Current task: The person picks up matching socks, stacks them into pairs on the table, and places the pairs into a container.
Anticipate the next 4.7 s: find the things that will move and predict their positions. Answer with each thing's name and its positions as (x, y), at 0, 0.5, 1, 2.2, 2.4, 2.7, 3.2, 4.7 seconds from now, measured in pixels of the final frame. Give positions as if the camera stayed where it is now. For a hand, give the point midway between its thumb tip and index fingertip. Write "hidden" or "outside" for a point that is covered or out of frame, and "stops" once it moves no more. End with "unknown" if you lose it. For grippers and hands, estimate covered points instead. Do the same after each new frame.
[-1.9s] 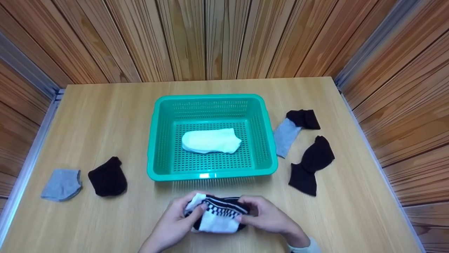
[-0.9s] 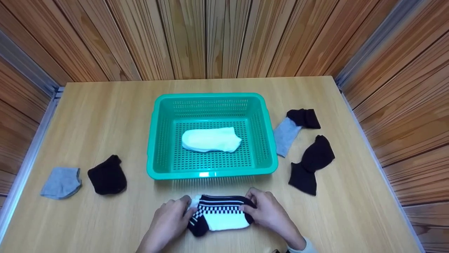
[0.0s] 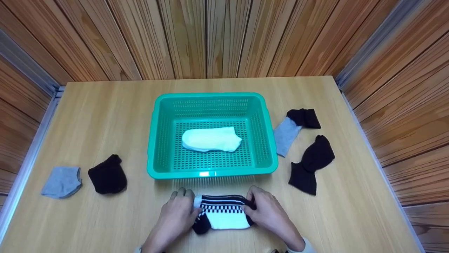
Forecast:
black and white patterned sock pair: (223, 212) (223, 210) (220, 207) (221, 185) (221, 177) (221, 167) (219, 148) (212, 132)
left hand: (200, 205) (204, 200) (201, 202) (199, 179) (198, 167) (197, 159) (196, 140) (191, 127)
right hand: (248, 205) (248, 202) (248, 199) (256, 174) (256, 167) (256, 159) (251, 138) (237, 126)

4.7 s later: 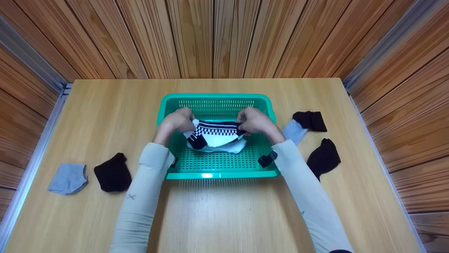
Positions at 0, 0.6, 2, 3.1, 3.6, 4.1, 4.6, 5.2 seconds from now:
left hand: (196, 128) (197, 128) (197, 126) (194, 119) (179, 128) (152, 136) (126, 152) (122, 163)
right hand: (242, 128) (243, 133) (243, 128) (265, 115) (266, 116) (269, 119) unknown

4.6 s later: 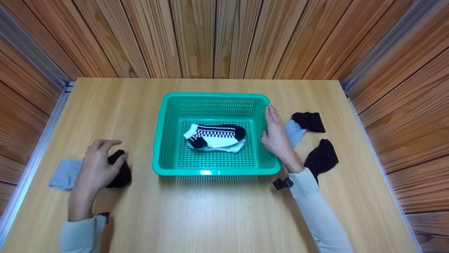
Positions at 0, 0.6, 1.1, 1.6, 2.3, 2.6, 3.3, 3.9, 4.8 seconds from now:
black ankle sock: (119, 171) (121, 170) (125, 175) (131, 178) (147, 191) (155, 196) (190, 208) (209, 214) (223, 207)
left hand: (127, 149) (123, 160) (126, 166) (132, 167) (149, 180) (156, 187) (190, 196) (210, 194) (203, 214)

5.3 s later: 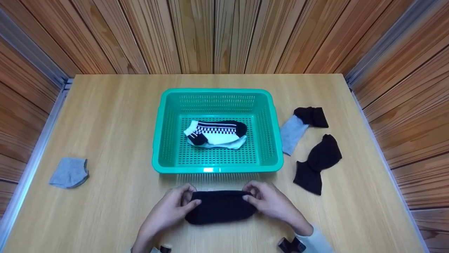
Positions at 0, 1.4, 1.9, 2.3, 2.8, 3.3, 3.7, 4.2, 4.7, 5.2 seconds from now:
left hand: (203, 200) (196, 205) (196, 200) (187, 184) (178, 153) (176, 126) (172, 119) (175, 117) (171, 117) (171, 118)
right hand: (246, 196) (247, 203) (252, 198) (276, 184) (312, 162) (331, 146) (335, 143) (333, 146) (333, 144) (337, 139)

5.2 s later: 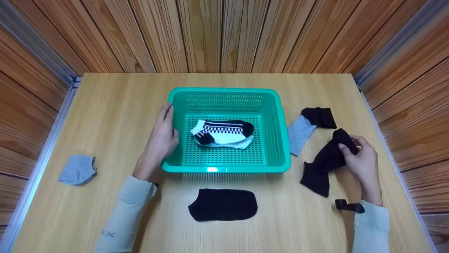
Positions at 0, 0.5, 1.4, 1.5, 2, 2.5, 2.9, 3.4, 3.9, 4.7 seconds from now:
black ankle sock: (335, 150) (335, 150) (313, 174) (311, 175) (285, 182) (248, 188) (239, 192) (234, 203) (224, 203) (223, 211)
left hand: (178, 117) (179, 116) (179, 118) (179, 119) (208, 155) (248, 193) (240, 188) (231, 193) (230, 195) (204, 200)
right hand: (347, 141) (342, 141) (316, 160) (313, 161) (287, 167) (253, 188) (246, 193) (249, 207) (239, 203) (249, 215)

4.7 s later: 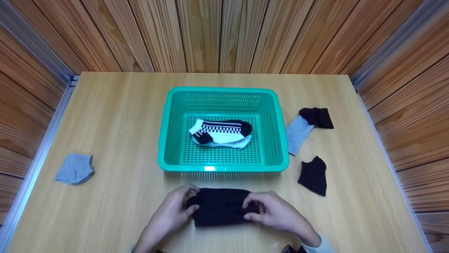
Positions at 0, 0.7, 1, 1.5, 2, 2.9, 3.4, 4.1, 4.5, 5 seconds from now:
black ankle sock: (227, 208) (227, 208) (227, 208) (227, 208) (227, 208) (224, 207) (228, 205) (231, 207) (233, 204) (238, 205)
black ankle sock: (222, 209) (224, 217) (224, 217) (223, 208) (227, 199) (222, 203) (223, 202) (225, 203) (226, 200) (228, 195)
left hand: (203, 199) (209, 221) (209, 224) (205, 221) (209, 202) (201, 198) (201, 195) (209, 201) (211, 203) (205, 196)
right hand: (247, 213) (247, 227) (248, 227) (249, 205) (253, 191) (251, 200) (252, 191) (253, 196) (255, 192) (262, 191)

